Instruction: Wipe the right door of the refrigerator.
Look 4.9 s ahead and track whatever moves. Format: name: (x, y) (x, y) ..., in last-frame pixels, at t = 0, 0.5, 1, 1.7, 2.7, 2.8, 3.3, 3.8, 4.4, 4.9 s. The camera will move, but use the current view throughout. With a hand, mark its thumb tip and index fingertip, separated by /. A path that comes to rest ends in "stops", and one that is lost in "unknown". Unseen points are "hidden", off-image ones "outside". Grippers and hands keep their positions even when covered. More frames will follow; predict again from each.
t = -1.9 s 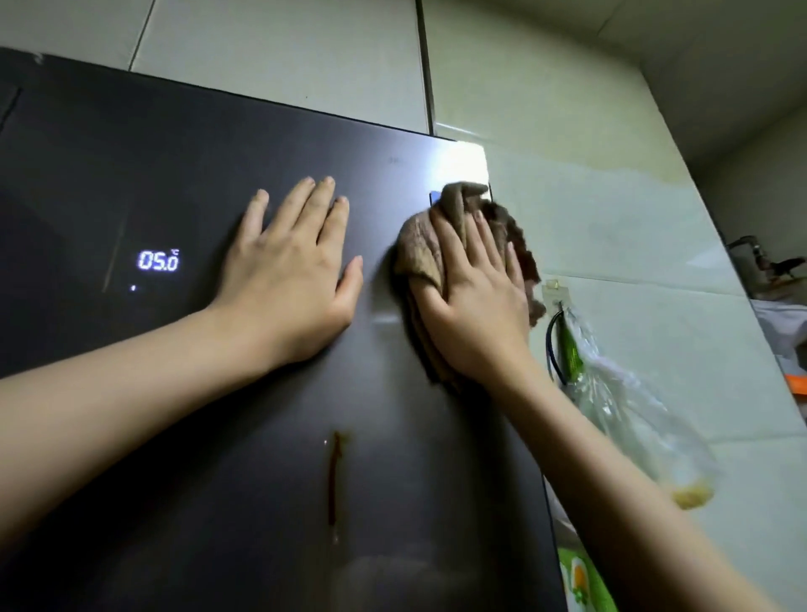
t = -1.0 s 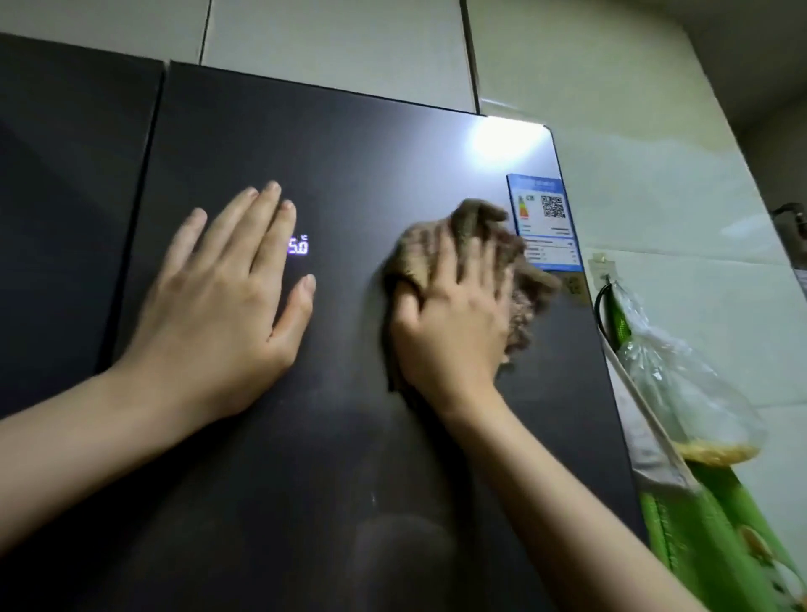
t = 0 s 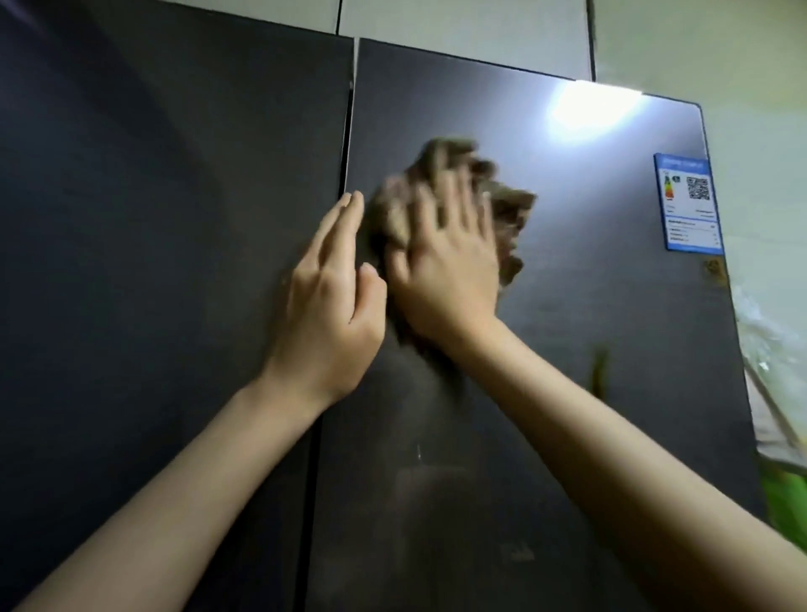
brown mottled cleaning cloth: (448, 227) (398, 251) (414, 249) (485, 340) (693, 281) (693, 290) (684, 218) (687, 225) (618, 205) (679, 278)
left hand: (364, 262)/(354, 192) (290, 240)/(286, 191) (303, 257)/(305, 211) (393, 316)/(394, 266) (518, 341)/(507, 270) (525, 333)/(511, 264) (566, 322)/(549, 252) (602, 314)/(575, 248) (566, 274)/(541, 189) (580, 297)/(560, 224)
right hand: (390, 236)/(413, 178) (351, 284)/(357, 191) (366, 281)/(366, 198) (455, 384)/(428, 308) (656, 292)/(662, 233) (650, 297)/(683, 238) (640, 224)/(663, 167) (651, 235)/(660, 177) (569, 216)/(583, 152) (642, 297)/(641, 230)

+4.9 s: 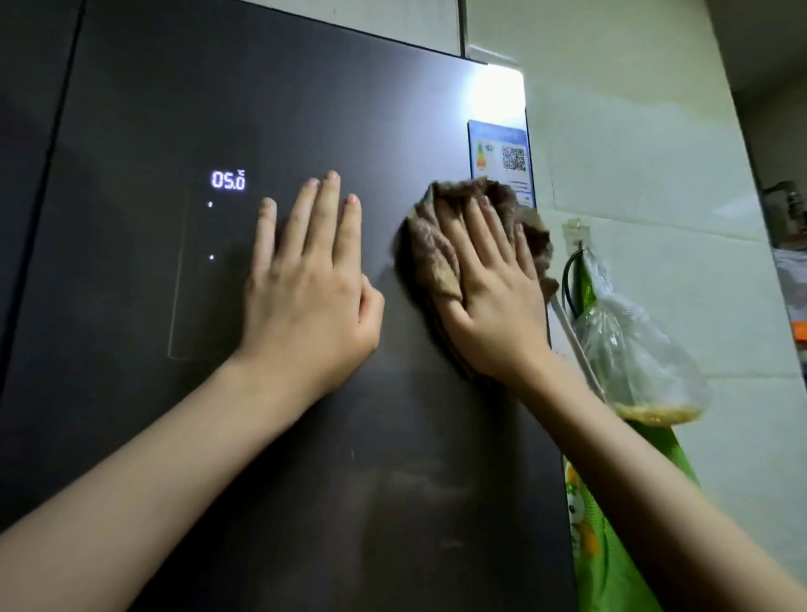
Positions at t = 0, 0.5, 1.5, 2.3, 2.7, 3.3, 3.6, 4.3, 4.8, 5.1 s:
brown mottled cleaning cloth: (479, 252) (500, 292) (389, 389) (228, 369) (152, 287) (65, 399) (76, 376) (180, 540) (234, 462) (417, 458)
left hand: (359, 276)/(340, 194) (366, 323)/(357, 249) (248, 406)/(251, 319) (71, 443)/(70, 347) outside outside outside outside (32, 587)/(53, 494) (111, 541)/(119, 458)
right hand: (441, 274)/(445, 202) (468, 320)/(483, 245) (340, 423)/(388, 346) (132, 425)/(197, 321) (79, 334)/(126, 237) outside/(38, 343) (11, 433)/(52, 337) (106, 577)/(180, 464) (157, 505)/(236, 399) (348, 462)/(442, 386)

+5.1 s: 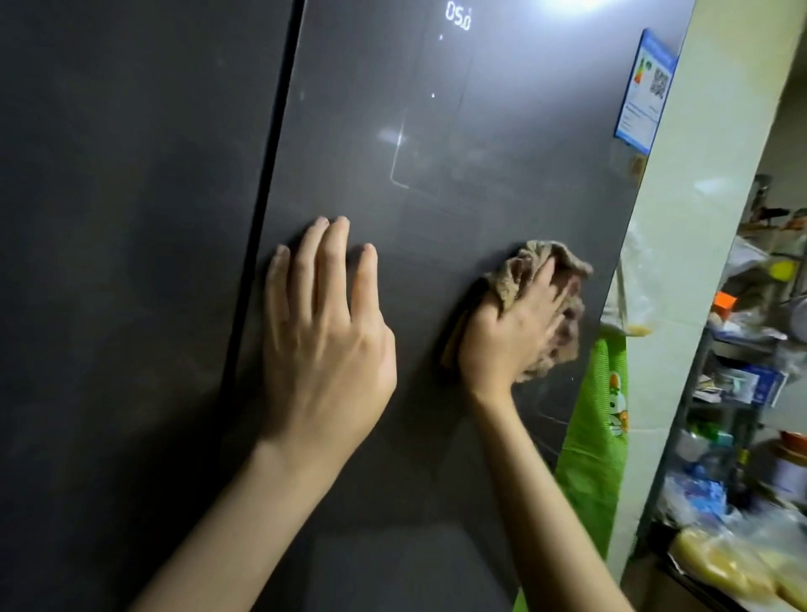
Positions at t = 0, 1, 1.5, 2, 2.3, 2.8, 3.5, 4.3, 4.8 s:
brown mottled cleaning cloth: (530, 307) (594, 289) (593, 202) (596, 256) (591, 282) (547, 340) (434, 333) (311, 273) (312, 295)
left hand: (359, 305)/(353, 250) (470, 298)/(468, 244) (488, 269)/(494, 213) (495, 279)/(500, 228) (494, 290)/(497, 240) (433, 326)/(436, 270) (324, 357)/(315, 299) (188, 367)/(190, 323) (187, 381)/(191, 335)
right hand: (489, 297)/(549, 263) (561, 281)/(608, 243) (557, 191)/(614, 138) (568, 258)/(595, 212) (565, 280)/(588, 235) (495, 348)/(538, 299) (389, 368)/(413, 295) (248, 315)/(283, 239) (257, 332)/(292, 263)

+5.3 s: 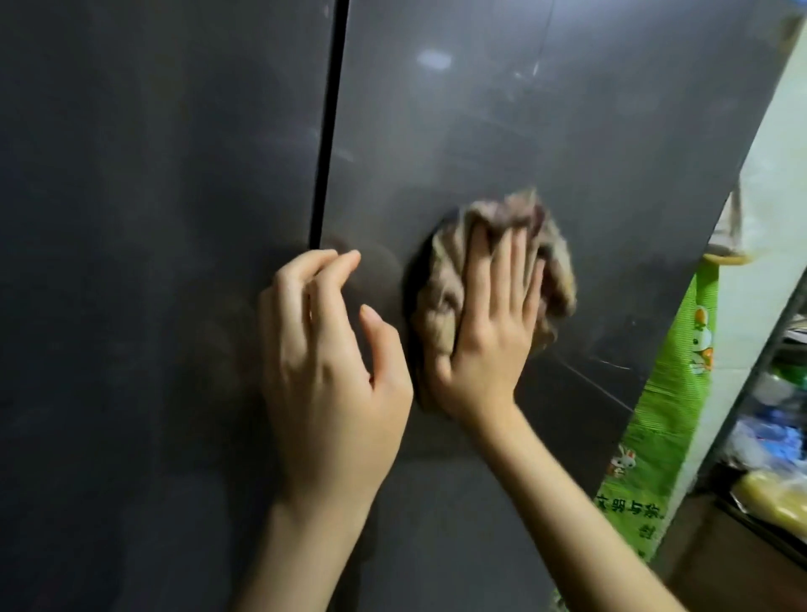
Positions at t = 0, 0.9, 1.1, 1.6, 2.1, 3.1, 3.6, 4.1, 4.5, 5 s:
brown mottled cleaning cloth: (494, 278) (622, 230) (579, 361) (617, 353) (655, 335) (561, 373) (528, 372) (386, 268) (374, 402) (400, 466)
left hand: (355, 310)/(346, 257) (502, 326)/(490, 259) (509, 337)/(502, 271) (564, 317)/(558, 258) (598, 323)/(600, 265) (460, 404)/(452, 344) (346, 428)/(323, 372) (267, 419)/(254, 356) (255, 420)/(272, 387) (271, 435)/(287, 408)
right hand: (443, 298)/(479, 228) (569, 243)/(606, 185) (535, 371)/(560, 313) (576, 366)/(598, 311) (622, 346)/(642, 292) (507, 391)/(536, 341) (468, 390)/(513, 332) (319, 306)/(341, 238) (316, 435)/(316, 371) (357, 496)/(360, 440)

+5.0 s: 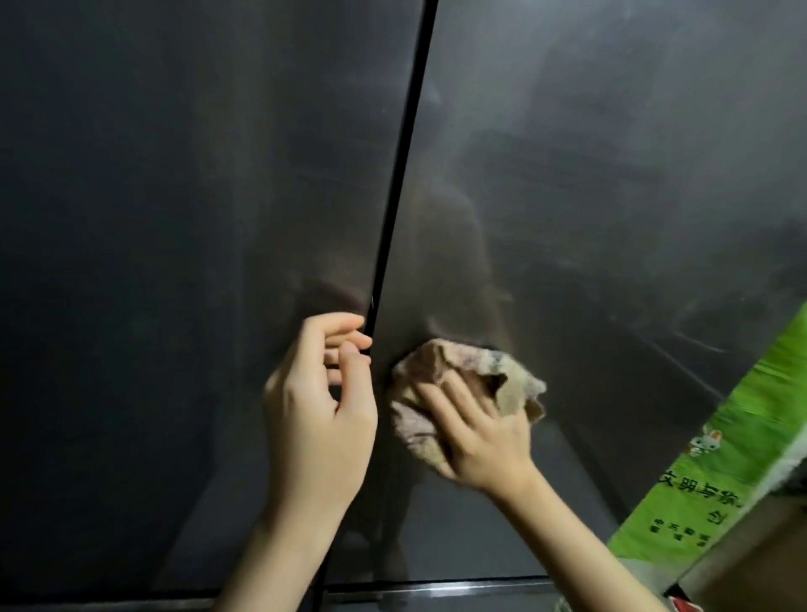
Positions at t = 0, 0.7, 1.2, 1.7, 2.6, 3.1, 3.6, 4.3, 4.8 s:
brown mottled cleaning cloth: (464, 397) (607, 366) (628, 372) (630, 365) (802, 263) (689, 420) (678, 416) (554, 316) (450, 356)
left hand: (348, 342)/(363, 320) (376, 359)/(377, 331) (431, 378)/(434, 348) (507, 370)/(511, 321) (600, 363)/(617, 305) (572, 394)/(570, 339) (524, 429)/(518, 375) (393, 450)/(365, 402) (333, 428)/(338, 386)
right hand: (420, 418)/(426, 368) (552, 356)/(610, 317) (575, 378)/(607, 325) (582, 382)/(601, 329) (732, 278)/(797, 228) (631, 430)/(684, 386) (631, 431)/(644, 385) (498, 347)/(526, 286) (400, 382)/(402, 327)

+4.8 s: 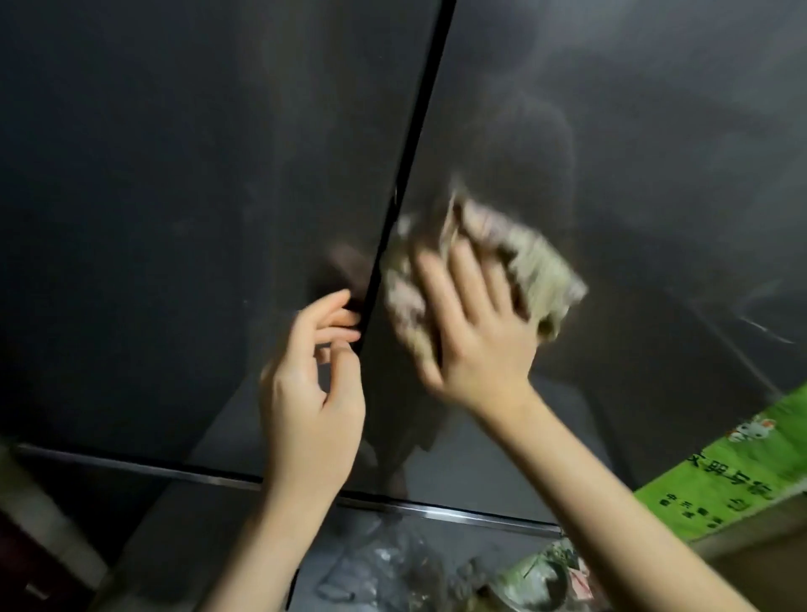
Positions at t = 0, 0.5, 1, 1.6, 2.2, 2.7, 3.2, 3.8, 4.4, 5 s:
brown mottled cleaning cloth: (479, 278) (410, 413) (430, 396) (485, 418) (563, 407) (725, 323) (703, 366) (758, 367) (720, 419) (629, 483)
left hand: (338, 337)/(348, 294) (302, 337)/(329, 321) (324, 332)/(347, 316) (379, 351)/(397, 332) (474, 383)/(483, 377) (551, 395)/(555, 388) (596, 405)/(588, 398) (631, 409)/(632, 389) (611, 449)/(617, 418) (541, 463)/(553, 414)
right hand: (417, 299)/(428, 237) (365, 424)/(369, 393) (376, 397)/(386, 365) (439, 424)/(441, 395) (507, 423)/(508, 386) (631, 346)/(667, 287) (649, 393)/(652, 338) (700, 392)/(709, 332) (682, 432)/(686, 388) (594, 497)/(607, 463)

